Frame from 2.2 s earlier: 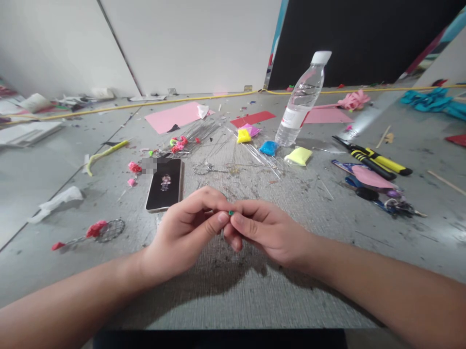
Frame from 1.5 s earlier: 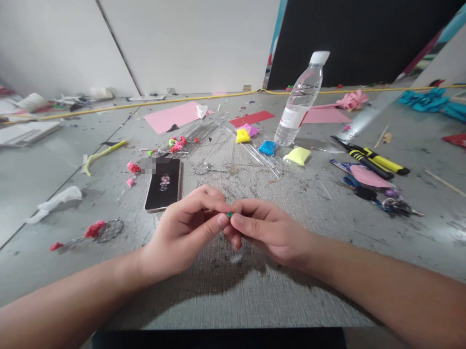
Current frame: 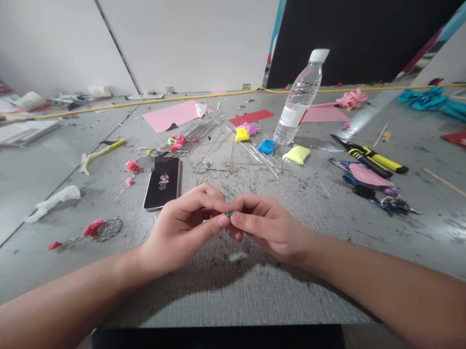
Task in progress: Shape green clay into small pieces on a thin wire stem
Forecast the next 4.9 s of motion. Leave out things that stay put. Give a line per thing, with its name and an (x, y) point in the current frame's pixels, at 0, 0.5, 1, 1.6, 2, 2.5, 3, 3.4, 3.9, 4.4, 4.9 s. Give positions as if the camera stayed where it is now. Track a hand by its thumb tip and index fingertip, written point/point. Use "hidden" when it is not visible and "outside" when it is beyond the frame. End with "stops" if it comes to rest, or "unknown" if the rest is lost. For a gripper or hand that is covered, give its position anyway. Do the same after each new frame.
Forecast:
green clay lump: hidden hidden (221, 195) (221, 196) (222, 201) (220, 205) (220, 198) (219, 196) (220, 200) stops
small green clay piece: (229, 213) hidden hidden (228, 229) stops
left hand: (231, 221)/(239, 218) (228, 219)/(236, 223) (221, 209)/(232, 214) (221, 202)/(224, 193) (225, 207)/(226, 197) (225, 211)/(225, 205) (224, 205)/(227, 196) (220, 203)/(226, 195) (222, 206)/(228, 199) (221, 207)/(225, 199) (221, 208)/(226, 202)
right hand: (227, 218)/(233, 229) (244, 179)/(246, 188) (236, 185)/(241, 194) (231, 191)/(229, 196) (230, 198)/(230, 204) (239, 185)/(243, 195) (231, 192)/(232, 196) (225, 192)/(235, 204) (227, 200)/(225, 204) (239, 179)/(245, 191) (233, 190)/(236, 190)

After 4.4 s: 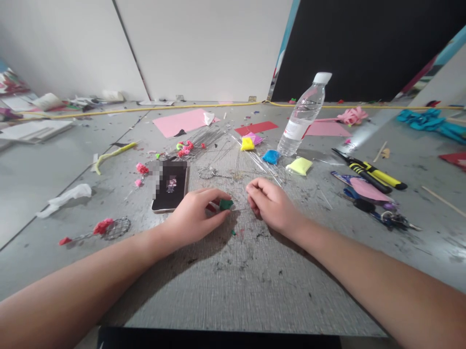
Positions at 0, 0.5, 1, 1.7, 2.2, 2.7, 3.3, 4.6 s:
left hand: (226, 212)/(231, 204) (227, 212)/(232, 207) (227, 212)/(231, 208) (220, 204)/(227, 195) (234, 210)/(231, 219) (238, 224)/(229, 231) (236, 221)/(229, 227) (232, 224)/(221, 230)
right hand: (246, 186)/(250, 198) (239, 196)/(242, 196) (236, 191)/(245, 195) (234, 196)/(238, 198) (245, 199)/(234, 199) (235, 220)/(237, 226) (238, 222)/(226, 223) (227, 227)/(232, 218)

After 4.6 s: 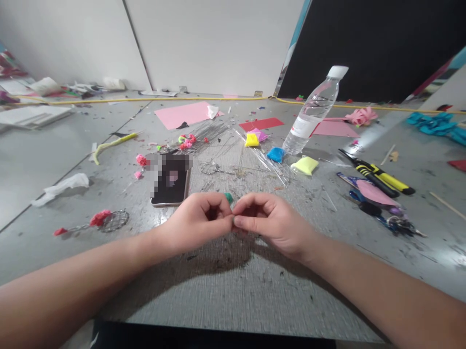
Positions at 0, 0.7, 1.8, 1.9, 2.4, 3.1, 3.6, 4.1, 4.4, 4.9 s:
left hand: (234, 222)/(223, 228) (177, 164)/(167, 158) (174, 187)/(164, 175) (177, 182)/(163, 174) (222, 234)/(218, 221) (230, 238)/(231, 227) (232, 231)/(234, 234) (226, 209)/(222, 215) (176, 148)/(175, 163) (165, 140)/(169, 156)
right hand: (230, 224)/(235, 216) (245, 195)/(245, 201) (240, 202)/(238, 205) (240, 203)/(238, 205) (242, 196)/(241, 200) (241, 197)/(239, 201) stops

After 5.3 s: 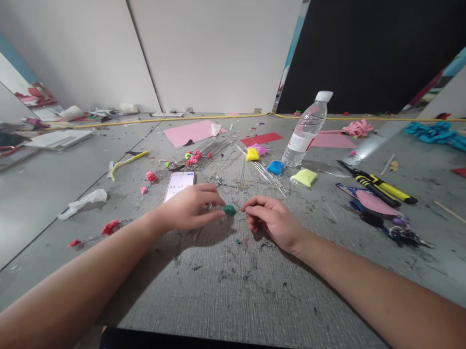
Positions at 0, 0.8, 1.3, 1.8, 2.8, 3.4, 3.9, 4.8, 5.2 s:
small green clay piece: (238, 241) hidden hidden hidden hidden hidden hidden (250, 220) (252, 221)
left hand: (223, 212)/(223, 209) (239, 245)/(244, 246) (240, 252)/(243, 237) (239, 238)/(239, 238) (240, 245)/(245, 244) (244, 243)/(247, 245) (243, 223)/(248, 223) (249, 223)/(260, 219) (251, 224)/(262, 221)
right hand: (244, 209)/(243, 212) (245, 208)/(243, 210) (245, 209)/(243, 211) (244, 209)/(242, 212) (244, 210)/(243, 213) (244, 210)/(242, 213) (245, 209)/(244, 214) (256, 225)/(251, 254) (254, 223)/(250, 252)

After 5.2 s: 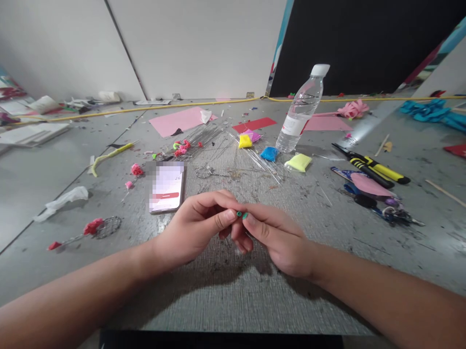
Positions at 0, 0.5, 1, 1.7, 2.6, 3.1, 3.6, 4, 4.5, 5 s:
left hand: (239, 216)/(250, 213) (240, 215)/(250, 216) (240, 213)/(243, 212) (239, 218)/(243, 214) (237, 217)/(250, 213) (237, 216)/(248, 215) (240, 221)/(248, 217) (239, 219)/(248, 219) (240, 226)/(257, 222) (234, 215)/(244, 216)
right hand: (242, 215)/(240, 246) (242, 215)/(240, 243) (240, 212)/(238, 243) (240, 207)/(243, 239) (238, 214)/(236, 234) (234, 216)/(231, 229) (235, 216)/(234, 231) (237, 223)/(237, 231) (238, 229)/(238, 232) (244, 206)/(240, 206)

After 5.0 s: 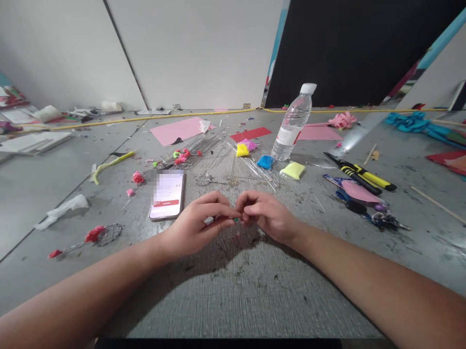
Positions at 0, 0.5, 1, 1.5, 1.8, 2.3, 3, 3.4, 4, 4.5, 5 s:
green clay lump: hidden hidden (220, 209) (223, 208) (223, 208) (223, 214) (217, 205) (215, 206) (219, 200) (230, 186) (230, 186)
small green clay piece: (236, 219) (234, 227) (233, 234) stops
left hand: (233, 221)/(243, 222) (232, 237)/(239, 238) (220, 216)/(224, 209) (220, 212)/(227, 207) (213, 211)/(229, 207) (222, 219)/(227, 214) (223, 212)/(220, 206) (222, 211)/(227, 202) (222, 210)/(225, 189) (224, 209)/(228, 212) (222, 217)/(230, 220)
right hand: (242, 213)/(239, 213) (237, 212)/(236, 214) (235, 208)/(238, 214) (230, 209)/(230, 213) (230, 211)/(230, 215) (232, 213)/(236, 220) (234, 203)/(235, 207) (233, 208)/(235, 211) (235, 210)/(237, 212) (229, 211)/(231, 214) (229, 215)/(231, 214)

